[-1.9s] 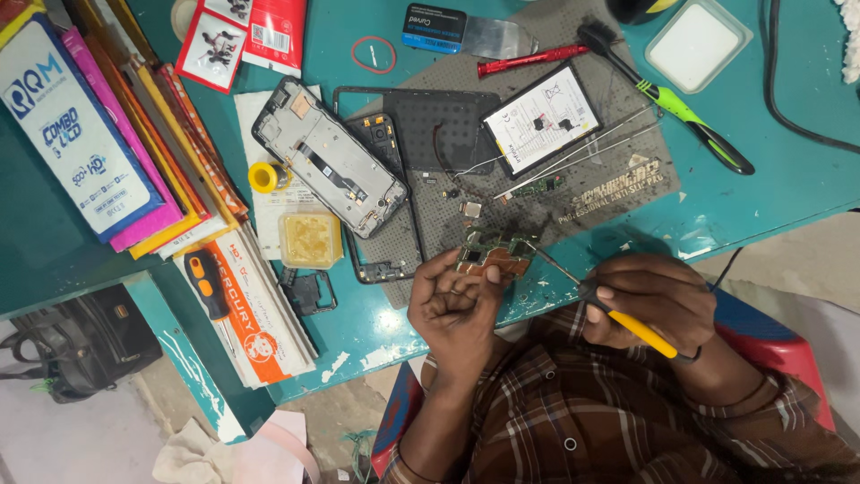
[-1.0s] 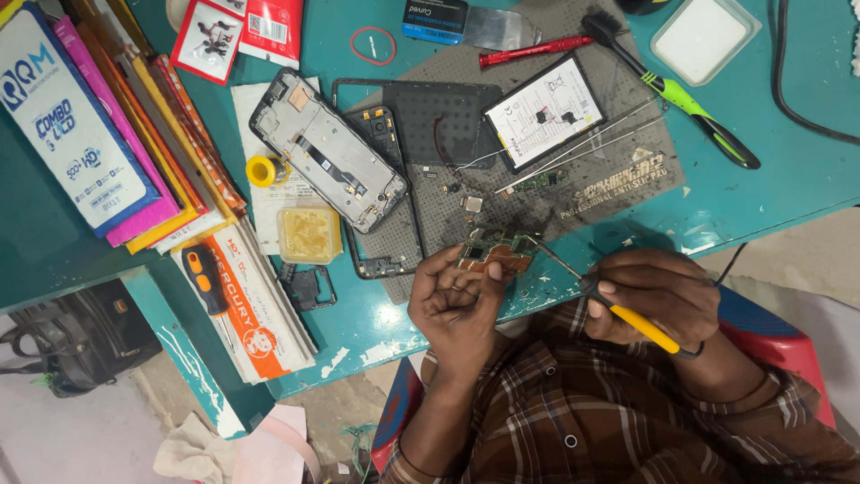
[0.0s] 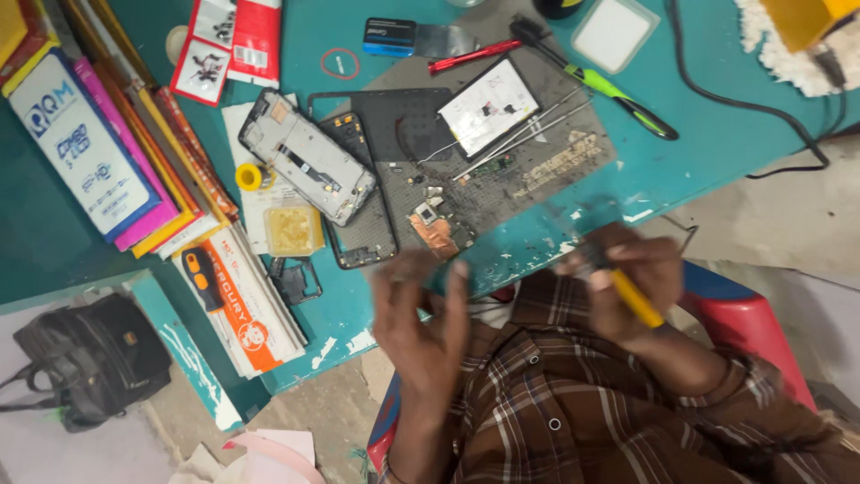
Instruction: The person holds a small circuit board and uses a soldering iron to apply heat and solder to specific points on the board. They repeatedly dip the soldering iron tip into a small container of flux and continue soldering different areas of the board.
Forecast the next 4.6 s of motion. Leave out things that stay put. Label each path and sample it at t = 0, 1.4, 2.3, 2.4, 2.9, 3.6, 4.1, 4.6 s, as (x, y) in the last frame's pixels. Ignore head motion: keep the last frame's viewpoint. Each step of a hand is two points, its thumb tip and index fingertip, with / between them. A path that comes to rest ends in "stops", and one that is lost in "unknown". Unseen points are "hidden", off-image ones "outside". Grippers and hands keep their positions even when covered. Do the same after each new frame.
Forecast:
yellow-handled soldering iron: (614, 274) (469, 312) (473, 313) (474, 314) (474, 310) stops
small silver scalpel blade: (536, 128) (536, 128) (546, 106) (547, 108) (546, 106) (539, 96) stops
left hand: (463, 273)/(442, 256) (481, 323)/(498, 312) (486, 328)/(502, 316) (487, 327)/(502, 315) (486, 323)/(502, 312) stops
right hand: (594, 274)/(620, 250) (544, 137)/(565, 130) (557, 136)/(568, 121) (557, 133)/(568, 117) (553, 131)/(565, 124) (548, 124)/(551, 106) (566, 126)/(561, 117) (561, 123)/(568, 115)

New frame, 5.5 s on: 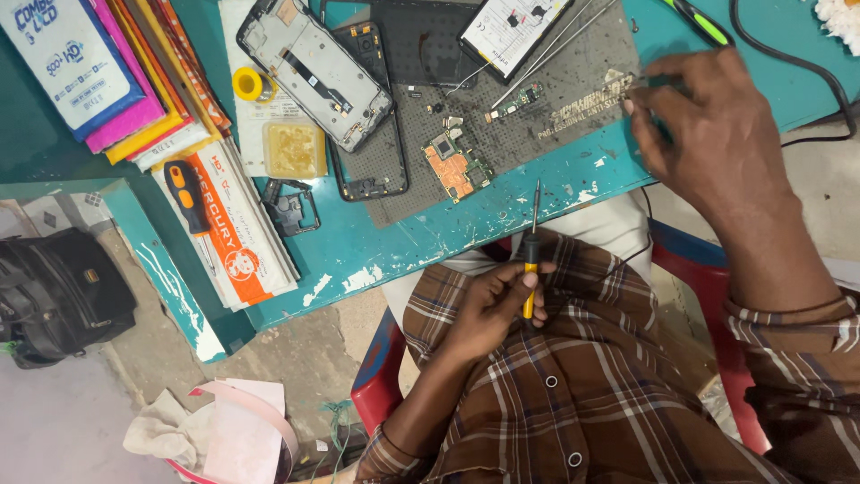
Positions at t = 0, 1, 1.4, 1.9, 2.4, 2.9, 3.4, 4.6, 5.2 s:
small silver scalpel blade: (632, 89) (597, 134) (587, 139) (579, 136) (584, 141) (547, 177) (552, 170) (561, 156) (550, 169)
left hand: (532, 280)/(550, 270) (536, 283)/(552, 271) (538, 282)/(553, 270) (537, 281)/(552, 269) (537, 279)/(550, 269) (538, 279)/(551, 265) (537, 278)/(552, 268) (546, 280)/(534, 268) (519, 265)/(538, 271)
right hand: (641, 110)/(643, 101) (614, 159)/(601, 135) (599, 167)/(592, 141) (589, 166)/(587, 141) (589, 159)/(607, 148) (567, 192)/(556, 181) (578, 182)/(563, 169) (581, 173)/(562, 161) (570, 177)/(559, 165)

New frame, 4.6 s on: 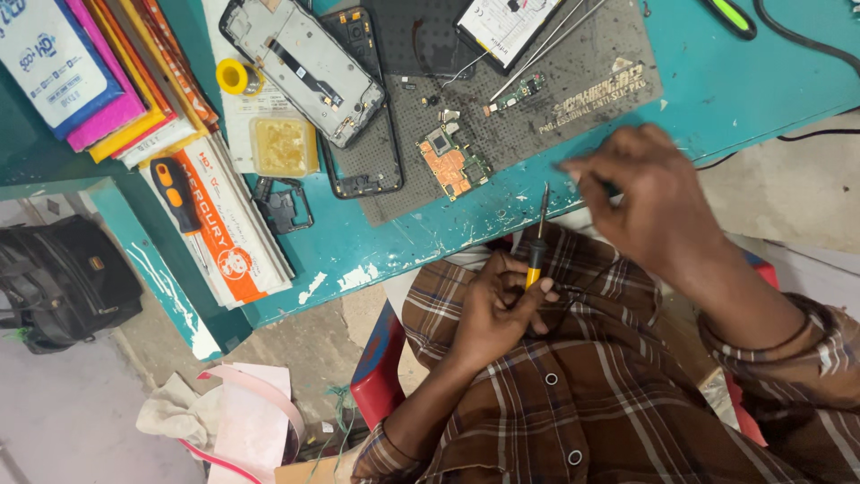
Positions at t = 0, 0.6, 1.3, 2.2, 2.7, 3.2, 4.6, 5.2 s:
yellow-handled soldering iron: (533, 270) (522, 269) (516, 270) (514, 267) (515, 268) (520, 265) (516, 265) (479, 238)
small silver scalpel blade: (560, 167) (549, 179) (535, 184) (539, 184) (538, 182) (547, 172) (571, 127) (604, 54)
left hand: (542, 287)/(531, 274) (516, 273)/(535, 277) (513, 265)/(530, 283) (503, 261)/(525, 281) (525, 270)/(516, 273) (522, 267)/(529, 271) (508, 263)/(530, 272) (476, 248)/(504, 238)
right hand: (581, 186)/(561, 172) (569, 188)/(558, 175) (559, 200)/(544, 183) (558, 194)/(544, 181) (561, 195)/(549, 180) (564, 194)/(550, 177) (577, 141)/(575, 130) (559, 442)/(558, 414)

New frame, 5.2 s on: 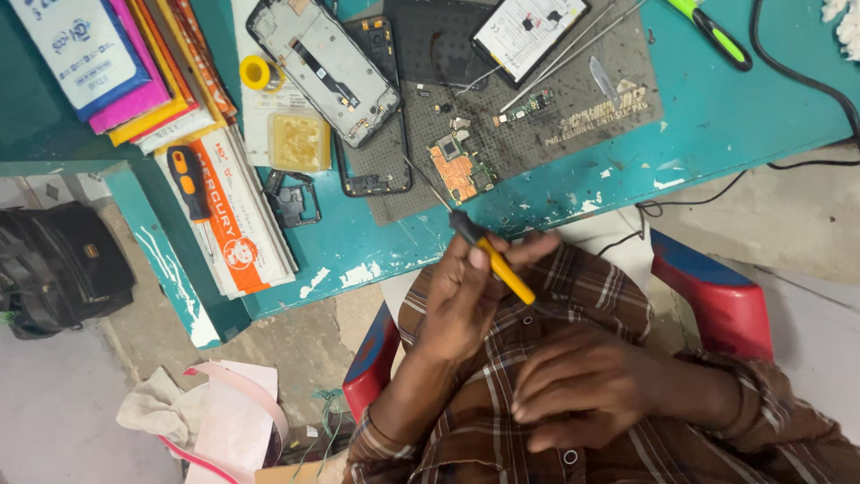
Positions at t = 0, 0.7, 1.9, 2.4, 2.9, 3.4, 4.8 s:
yellow-handled soldering iron: (481, 243) (609, 194) (515, 262) (611, 217) (543, 261) (588, 262) (614, 207)
square container of yellow flux: (300, 141) (300, 141) (418, 176) (403, 178) (442, 193) (437, 193) (268, 140)
left hand: (478, 253)/(504, 245) (391, 189)/(322, 173) (437, 201)/(349, 235) (428, 195)/(318, 237) (456, 213)/(363, 270) (454, 215)/(357, 267) (331, 172)/(242, 166)
right hand: (546, 440)/(547, 413) (637, 225)/(619, 172) (529, 279)/(504, 241) (649, 214)/(610, 205) (576, 272)/(538, 243) (623, 263)/(579, 242) (654, 223)/(613, 176)

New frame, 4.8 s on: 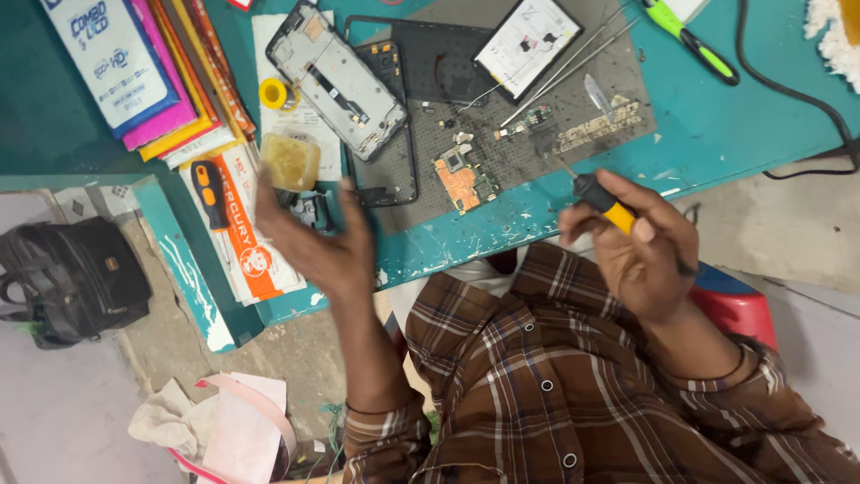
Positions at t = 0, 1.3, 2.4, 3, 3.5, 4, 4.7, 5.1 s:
small green circuit board with copper foil: (465, 179) (474, 143) (483, 122) stops
yellow-handled soldering iron: (610, 208) (576, 237) (568, 228) stops
left hand: (342, 181)/(261, 174) (462, 190)/(441, 166) stops
right hand: (648, 222)/(607, 179) (551, 224)/(564, 210) (543, 214)/(555, 203) (543, 214)/(555, 203) (549, 220)/(562, 210) stops

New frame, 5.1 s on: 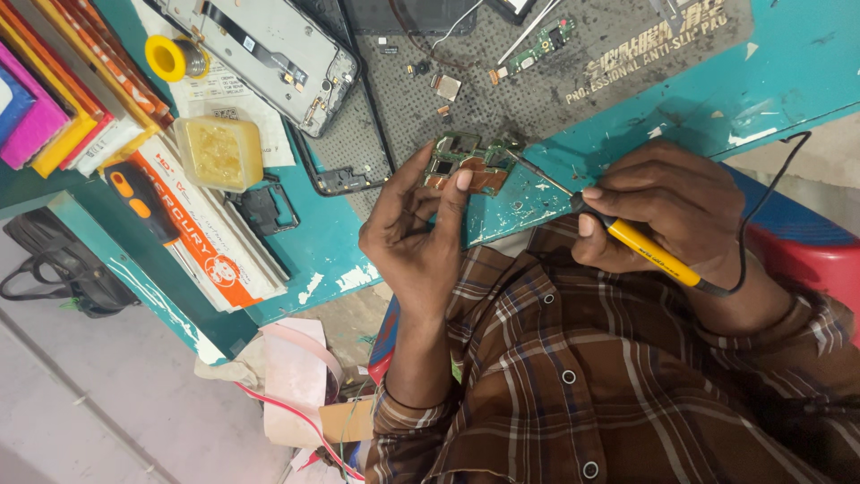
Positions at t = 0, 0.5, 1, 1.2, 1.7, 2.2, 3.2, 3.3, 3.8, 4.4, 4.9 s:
small green circuit board with copper foil: (469, 164) (471, 165) (471, 166) (471, 166) (473, 166) (473, 167) (461, 150) (467, 141) (477, 132) (479, 138) (471, 139)
yellow-handled soldering iron: (613, 226) (617, 228) (618, 229) (618, 229) (619, 227) (616, 230) (671, 234) (669, 235) (636, 240) (637, 234) (630, 236)
left hand: (460, 176)/(427, 145) (459, 179)/(428, 150) (459, 181)/(428, 150) (459, 180)/(428, 151) (462, 180)/(429, 148) (463, 180)/(430, 148) (473, 179)/(378, 94) (474, 166)/(395, 81) (480, 156)/(442, 85) (482, 159)/(449, 88) (475, 160)/(434, 93)
right hand: (579, 206)/(596, 196) (585, 204)/(603, 196) (583, 205)/(602, 194) (584, 205)/(602, 195) (582, 205)/(602, 190) (577, 204)/(601, 194) (639, 221)/(653, 195) (633, 219)/(651, 190) (590, 213)/(626, 206) (589, 208)/(623, 202) (588, 205)/(616, 201)

